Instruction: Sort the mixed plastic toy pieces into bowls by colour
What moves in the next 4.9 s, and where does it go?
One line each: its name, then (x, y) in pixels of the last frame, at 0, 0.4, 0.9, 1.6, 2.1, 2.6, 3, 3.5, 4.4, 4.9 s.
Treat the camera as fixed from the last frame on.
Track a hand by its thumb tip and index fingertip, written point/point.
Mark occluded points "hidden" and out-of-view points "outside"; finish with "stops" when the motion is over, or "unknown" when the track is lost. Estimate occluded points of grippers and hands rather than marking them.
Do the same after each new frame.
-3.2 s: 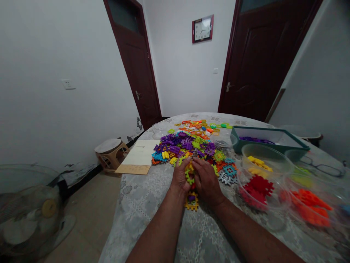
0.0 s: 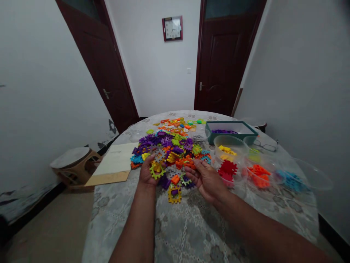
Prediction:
handful of mixed toy pieces: (158, 165) (155, 162) (158, 163) (172, 170) (170, 186) (173, 184) (171, 184) (168, 182) (169, 184) (171, 183)
orange toy piece: (190, 165) (229, 188) (266, 165) (258, 168) (252, 170) stops
grey lattice toy piece: (160, 156) (157, 152) (160, 152) (175, 158) (176, 171) (187, 169) (194, 162) (202, 153) hidden hidden
yellow square toy piece: hidden hidden hidden hidden hidden (172, 178) (169, 176) (164, 174) (163, 178) (168, 178)
lime green open-frame toy piece: (157, 170) (155, 168) (157, 168) (170, 176) (169, 192) (171, 194) (170, 191) (167, 188) (168, 191) (169, 192)
left hand: (158, 156)/(157, 149) (154, 153)/(155, 145) (157, 154)/(157, 144) (170, 157)/(172, 156) (171, 170)/(173, 166) (174, 174)/(175, 164) (170, 172)/(171, 163) (165, 168)/(166, 162) (169, 166)/(170, 163) (170, 165)/(173, 163)
right hand: (195, 159)/(196, 162) (242, 188)/(234, 184) (278, 165)/(272, 162) (249, 161)/(244, 155) (176, 178)/(178, 169) (186, 171)/(186, 171) (192, 167)/(192, 166) (204, 154)/(201, 152) (172, 174)/(171, 168) (177, 169)/(174, 164)

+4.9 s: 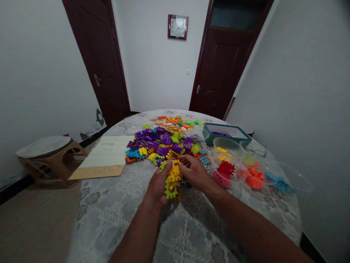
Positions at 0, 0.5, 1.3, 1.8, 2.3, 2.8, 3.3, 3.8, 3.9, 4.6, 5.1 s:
handful of mixed toy pieces: (173, 180) (172, 184) (172, 185) (174, 185) (173, 182) (174, 179) (178, 183) (181, 183) (181, 183) (186, 186) (184, 187)
yellow open-frame toy piece: (176, 164) (227, 141) hidden hidden hidden hidden hidden hidden hidden hidden hidden
yellow square toy piece: (174, 174) (171, 176) (169, 180) (211, 148) (218, 154) hidden hidden hidden hidden hidden hidden
lime green open-frame toy piece: (171, 189) (171, 191) (171, 193) (172, 192) (172, 189) (174, 184) (224, 153) (259, 149) (259, 152) hidden hidden
lime green window toy piece: hidden hidden hidden (176, 174) (173, 173) (173, 171) (178, 173) (186, 175) (187, 174) (192, 176) (251, 145)
yellow double-tube toy piece: hidden hidden hidden (170, 193) (170, 188) (174, 180) (177, 189) (176, 190) (176, 190) (179, 194) (177, 194)
left hand: (173, 161)/(175, 159) (166, 158)/(174, 161) (168, 160)/(178, 162) (167, 160)/(179, 163) (165, 160)/(176, 161) (169, 162)/(177, 162) (173, 162)/(182, 168) (183, 170)/(182, 169) (182, 170)/(182, 168) (189, 177)/(191, 174) (186, 184)/(191, 171)
right hand: (179, 166)/(176, 161) (230, 141)/(229, 135) (184, 187)/(174, 179) (219, 151)/(218, 149) (194, 185)/(187, 177) (180, 200)/(171, 188) (222, 165)/(217, 154) (261, 151)/(255, 146) (262, 150)/(256, 146) (196, 179)/(193, 168) (255, 147)/(254, 140)

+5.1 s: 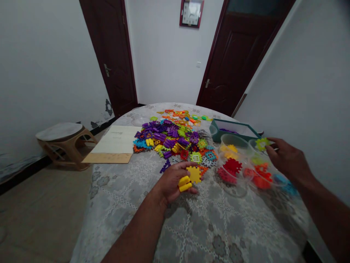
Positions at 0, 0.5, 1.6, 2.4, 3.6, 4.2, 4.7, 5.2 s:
lime green window toy piece: (263, 144) (262, 155) hidden hidden hidden hidden hidden hidden
yellow square toy piece: (194, 175) (193, 170) (232, 152) hidden hidden hidden hidden hidden
yellow double-tube toy piece: (185, 184) (189, 183) (185, 184) (220, 154) (243, 149) hidden hidden hidden
purple tube toy piece: hidden hidden (191, 175) (193, 173) (202, 175) (240, 126) hidden hidden
left hand: (192, 176)/(198, 164) (197, 170)/(197, 164) (186, 157)/(193, 163) (192, 173)/(193, 161) (201, 171)/(198, 165) (181, 155)/(179, 155) (188, 192)/(183, 159) (186, 192)/(180, 160)
right hand: (268, 147)/(267, 140) (267, 149)/(263, 145) (246, 145)/(242, 138) (221, 156)/(216, 152) (207, 180)/(202, 172) (244, 124)/(244, 119) (194, 153)/(200, 144) (199, 145)/(207, 146)

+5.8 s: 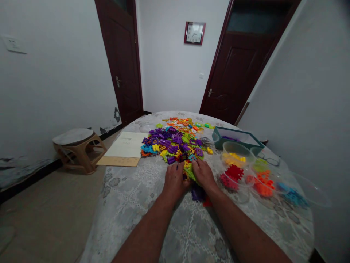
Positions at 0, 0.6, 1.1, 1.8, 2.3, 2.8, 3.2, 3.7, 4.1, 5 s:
handful of green, orange and purple toy pieces: (189, 170) (205, 163) (219, 166) (212, 168) (203, 166) (192, 164) (187, 162) (192, 157) stops
blue square toy piece: hidden (203, 152) (209, 151) (208, 157) (208, 162) (207, 161) (202, 155) (217, 150) (283, 174) (293, 185)
orange square toy piece: hidden hidden hidden hidden (190, 152) (184, 158) (180, 155) (179, 152) (182, 154) (183, 155)
purple square toy piece with white window: (198, 193) (190, 206) stops
orange triangular toy piece: (207, 202) (214, 203) stops
left hand: (188, 180)/(186, 164) (198, 171)/(194, 157) (202, 156)/(201, 155) (195, 157)/(192, 155) (193, 159)/(190, 157) (182, 155)/(180, 155) (177, 153)/(177, 152) (177, 151)/(177, 148) (179, 152)/(179, 150) (180, 152)/(180, 150)
right hand: (194, 161)/(191, 165) (200, 156)/(195, 162) (208, 156)/(200, 158) (200, 159)/(194, 154) (210, 155)/(202, 151) (208, 158)/(204, 152) (201, 155)/(201, 153) (209, 155)/(206, 154) (290, 180)/(282, 172) (207, 189)/(199, 175)

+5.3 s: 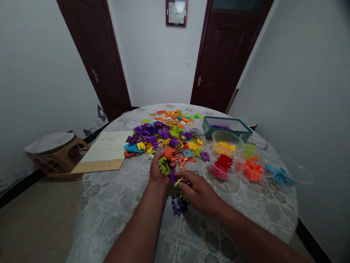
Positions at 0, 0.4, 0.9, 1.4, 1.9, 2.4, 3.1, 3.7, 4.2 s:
handful of green, orange and purple toy pieces: (167, 162) (167, 163) (168, 162) (171, 164) (174, 165) (175, 165) (174, 165) (177, 170) (179, 173)
purple tube toy piece: (172, 177) (173, 177) (204, 155) (219, 125) hidden hidden hidden hidden hidden
orange square toy piece: (170, 153) (169, 153) (170, 153) (174, 154) (179, 152) (182, 149) (237, 144) (246, 156) (254, 166)
left hand: (165, 150)/(167, 150) (165, 151)/(167, 150) (167, 151)/(166, 149) (171, 151)/(171, 150) (175, 148)/(176, 151) (174, 148)/(177, 151) (176, 153)/(177, 152) (181, 157)/(185, 156) (184, 160)/(189, 158)
right hand: (179, 185)/(171, 176) (175, 182)/(173, 176) (206, 156)/(202, 151) (204, 144)/(200, 136) (181, 161)/(178, 153) (187, 153)/(182, 152) (245, 149)/(241, 150) (231, 152)/(227, 149) (199, 153)/(195, 153)

